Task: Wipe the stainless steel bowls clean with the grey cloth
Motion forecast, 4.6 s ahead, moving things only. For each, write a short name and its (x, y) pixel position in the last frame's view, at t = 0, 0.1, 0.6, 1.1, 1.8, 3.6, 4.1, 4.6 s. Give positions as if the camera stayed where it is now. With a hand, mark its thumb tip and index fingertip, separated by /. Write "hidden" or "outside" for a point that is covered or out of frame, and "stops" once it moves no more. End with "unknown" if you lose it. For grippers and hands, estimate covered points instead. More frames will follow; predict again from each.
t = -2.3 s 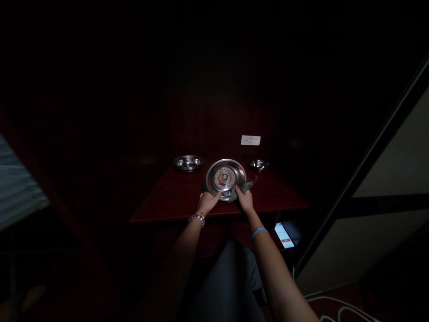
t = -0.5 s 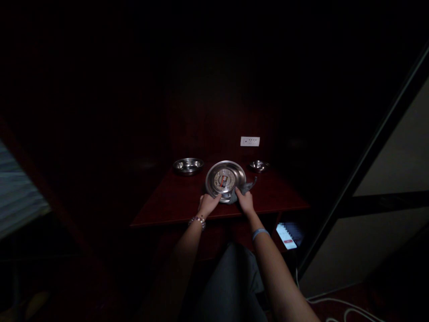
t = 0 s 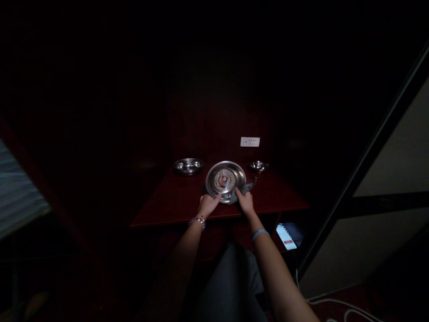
left hand: (220, 195)/(220, 195) (220, 195)/(220, 195) (220, 195)/(220, 195) (220, 195)/(220, 195) (220, 195)/(220, 195) (209, 186)/(211, 183) (223, 190)/(219, 185) (217, 186)/(220, 184)

